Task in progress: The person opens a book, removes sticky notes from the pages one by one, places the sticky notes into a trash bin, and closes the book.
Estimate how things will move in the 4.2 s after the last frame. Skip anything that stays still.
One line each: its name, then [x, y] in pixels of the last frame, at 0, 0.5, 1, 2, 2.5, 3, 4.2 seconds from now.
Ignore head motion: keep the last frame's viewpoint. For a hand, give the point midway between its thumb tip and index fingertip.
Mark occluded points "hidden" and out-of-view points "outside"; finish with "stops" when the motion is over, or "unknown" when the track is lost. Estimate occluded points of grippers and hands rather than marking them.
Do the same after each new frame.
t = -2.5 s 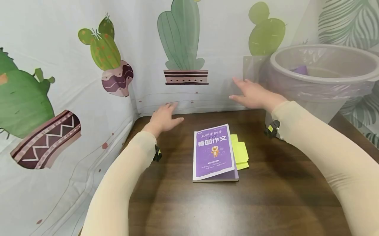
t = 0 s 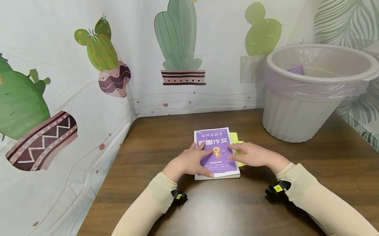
purple paperback book: [216, 153] [216, 152] [214, 151] [205, 151] [199, 152] stops
left hand: [210, 161] [212, 158] [206, 150] [179, 125] [174, 131] [169, 134] [169, 143]
right hand: [224, 150] [224, 147] [218, 141] [183, 139] [175, 157] [177, 174] [186, 170]

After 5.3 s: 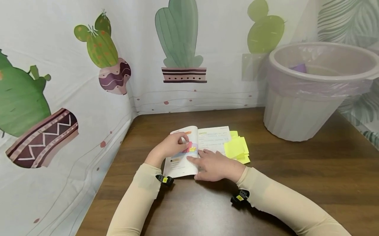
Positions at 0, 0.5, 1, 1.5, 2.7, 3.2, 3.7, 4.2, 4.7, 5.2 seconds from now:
left hand: [185, 144] [188, 142] [198, 134] [208, 131] [217, 137] stops
right hand: [187, 167] [203, 158] [214, 156] [213, 155] [230, 140] [232, 141] [232, 140] [231, 142] [229, 144] [225, 146]

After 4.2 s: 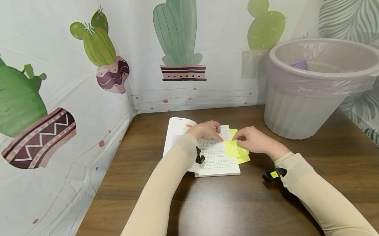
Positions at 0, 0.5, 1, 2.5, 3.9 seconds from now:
yellow sticky note: [236, 148] [236, 149] [234, 151] [224, 156] [246, 132]
right hand: [231, 141] [229, 143] [225, 146] [220, 154] [238, 127]

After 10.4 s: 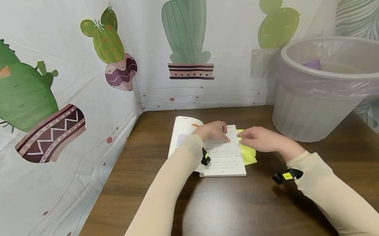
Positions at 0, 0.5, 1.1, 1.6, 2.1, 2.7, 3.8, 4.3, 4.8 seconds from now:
left hand: [223, 137] [223, 137] [223, 137] [223, 137] [224, 131] [217, 122] [202, 135] [199, 135] [197, 134]
right hand: [234, 139] [231, 146] [229, 150] [232, 146] [233, 141] [233, 141] [233, 139] stops

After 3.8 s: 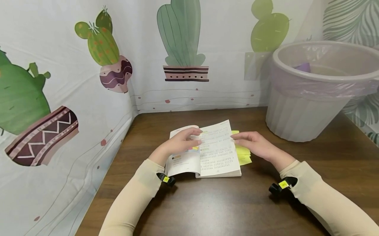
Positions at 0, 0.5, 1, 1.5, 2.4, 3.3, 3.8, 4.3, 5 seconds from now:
left hand: [198, 136] [195, 136] [192, 136] [191, 136] [190, 135] [187, 135] [185, 138] [184, 140] [178, 135]
right hand: [228, 140] [229, 139] [229, 137] [229, 136] [225, 134] [207, 128] [201, 126] [193, 134] [184, 153]

